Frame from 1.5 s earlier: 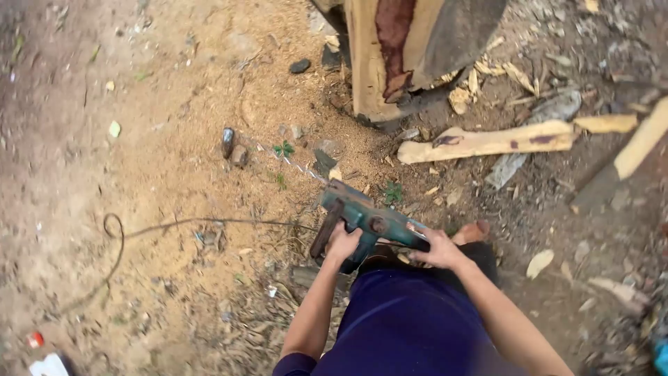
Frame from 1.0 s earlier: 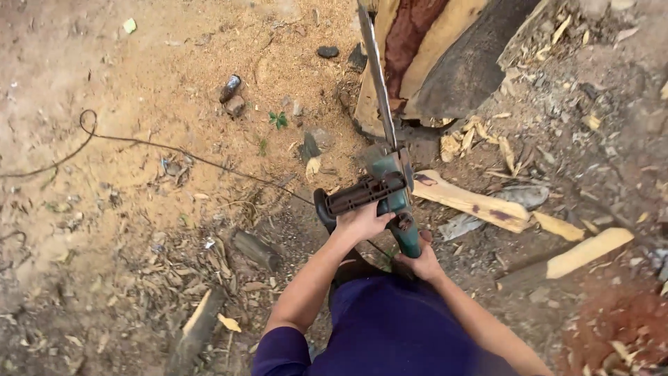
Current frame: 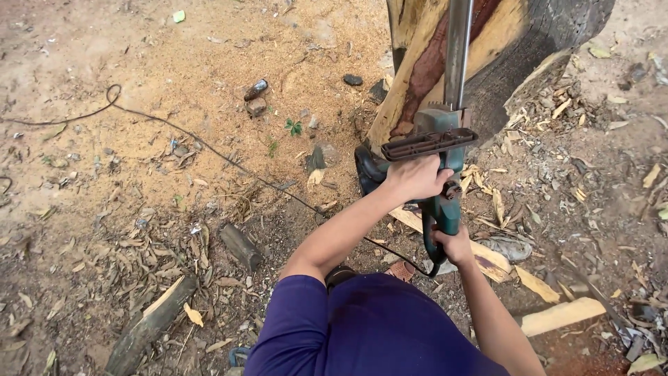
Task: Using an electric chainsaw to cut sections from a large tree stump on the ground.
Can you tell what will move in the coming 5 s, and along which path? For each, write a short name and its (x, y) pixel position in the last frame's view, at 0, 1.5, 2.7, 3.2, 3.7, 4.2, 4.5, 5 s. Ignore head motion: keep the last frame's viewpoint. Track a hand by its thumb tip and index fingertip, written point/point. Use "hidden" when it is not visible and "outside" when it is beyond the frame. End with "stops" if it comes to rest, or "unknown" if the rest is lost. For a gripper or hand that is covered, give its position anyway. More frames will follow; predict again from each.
green corded electric chainsaw: (443, 136) (432, 157) (443, 135) (441, 133) (429, 159) (439, 135) (437, 127) (426, 156)
left hand: (449, 176)/(431, 178) (442, 188)/(427, 191) (453, 171)/(439, 177) (450, 166)/(434, 168) (439, 190)/(425, 193) (448, 170)/(433, 171) (445, 159)/(431, 162) (433, 184)/(421, 186)
right hand: (431, 234)/(432, 230) (429, 246)/(429, 243) (434, 216)/(442, 216) (434, 220)/(438, 219) (425, 245)/(430, 243) (432, 224)/(437, 224) (432, 221)/(435, 224) (425, 242)/(428, 244)

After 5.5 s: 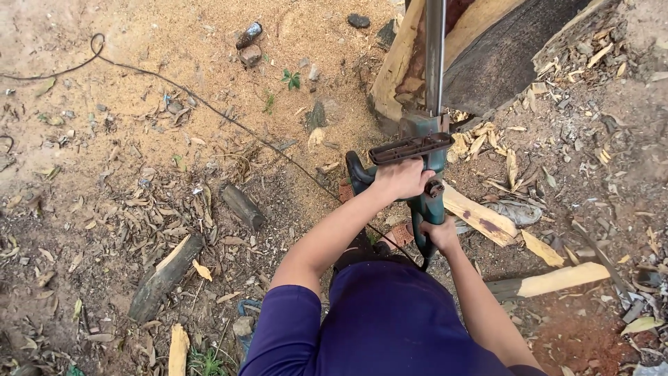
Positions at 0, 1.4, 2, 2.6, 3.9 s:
green corded electric chainsaw: (426, 141) (414, 156) (407, 160) (426, 129) (408, 156)
left hand: (430, 177)/(414, 173) (419, 181)/(404, 179) (410, 185)/(397, 181) (426, 161)/(412, 160) (412, 184)/(397, 177)
right hand: (420, 228)/(423, 228) (409, 235)/(412, 236) (398, 231)/(411, 219) (414, 216)/(426, 201) (407, 234)/(410, 217)

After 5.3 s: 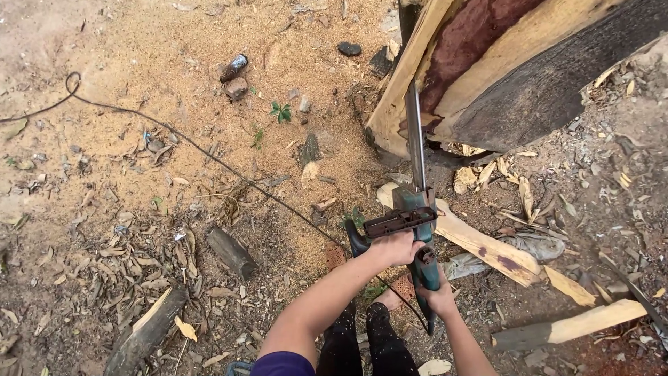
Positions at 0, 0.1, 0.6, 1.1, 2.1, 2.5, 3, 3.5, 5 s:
green corded electric chainsaw: (415, 214) (415, 214) (413, 215) (421, 192) (420, 191) (418, 198) (417, 211) (415, 210) (409, 220)
left hand: (422, 246)/(414, 245) (423, 246)/(413, 245) (420, 246)/(411, 246) (429, 229)/(417, 221) (366, 194)/(356, 202) (364, 195)/(356, 207) (362, 212)/(357, 223) (362, 214)/(358, 223) (362, 223)/(358, 231)
right hand: (418, 291)/(425, 262) (418, 291)/(425, 263) (418, 291)/(424, 264) (419, 272)/(426, 248) (417, 274)/(423, 262) (416, 277)/(421, 266) (419, 294)/(425, 280) (419, 291)/(425, 277) (413, 294)/(417, 279)

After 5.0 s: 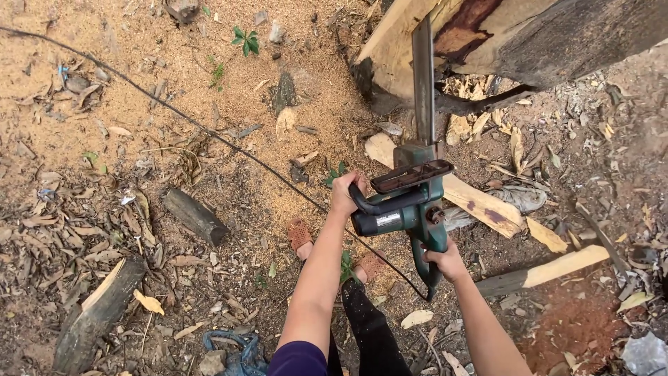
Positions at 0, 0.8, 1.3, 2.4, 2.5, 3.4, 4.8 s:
green corded electric chainsaw: (420, 175) (442, 133) (429, 132) (419, 160) (421, 159) (418, 162) (415, 178)
left hand: (364, 179)/(360, 189) (369, 140)/(367, 152) (360, 134)/(357, 146) (363, 168)/(360, 178) stops
right hand: (421, 258)/(425, 241) (468, 208)/(451, 197) (457, 202)/(449, 192) (447, 225)/(437, 215) (447, 226)/(439, 215) (448, 227)/(439, 217) (431, 227)/(437, 210)

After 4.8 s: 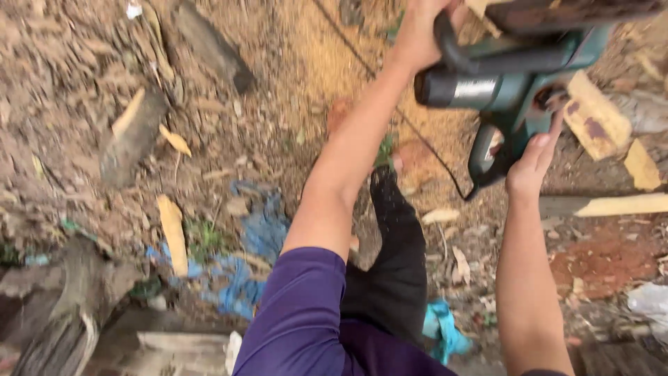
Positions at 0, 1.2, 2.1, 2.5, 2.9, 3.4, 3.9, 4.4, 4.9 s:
green corded electric chainsaw: (558, 42) (519, 29) (507, 21) (528, 7) outside outside outside (504, 10) (499, 17)
right hand: (547, 134)/(564, 106) (494, 111)/(484, 93) (492, 95)/(477, 94) (503, 99)/(510, 72) (517, 74)/(522, 43) (508, 81)/(512, 54) (496, 90)/(502, 63) (488, 95)/(491, 71) (485, 95)/(488, 73)

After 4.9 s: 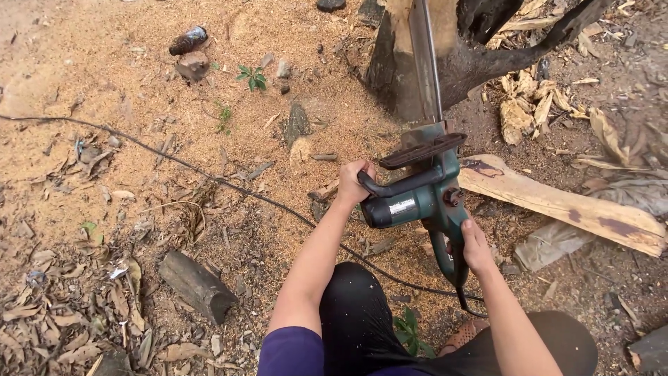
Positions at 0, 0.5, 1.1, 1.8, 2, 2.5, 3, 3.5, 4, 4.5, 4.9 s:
green corded electric chainsaw: (431, 157) (429, 164) (448, 95) (428, 93) (433, 103) (425, 134) (431, 145) (430, 155) (429, 162) stops
left hand: (375, 166)/(369, 177) (374, 178)/(367, 187) (374, 119)/(369, 132) (348, 104)/(344, 117) (356, 118)/(350, 132) (364, 155)/(355, 157) (374, 161)/(366, 174) (377, 169)/(369, 182) (377, 175)/(367, 188) (378, 178)/(369, 191) (375, 173)/(367, 187)
right hand: (467, 219)/(456, 204) (464, 223)/(453, 211) (478, 179)/(461, 177) (466, 164)/(459, 153) (464, 177)/(457, 166) (465, 198)/(457, 187) (467, 213)/(455, 202) (467, 219)/(452, 229) (459, 226)/(446, 237) (464, 225)/(449, 237) (461, 221)/(447, 224)

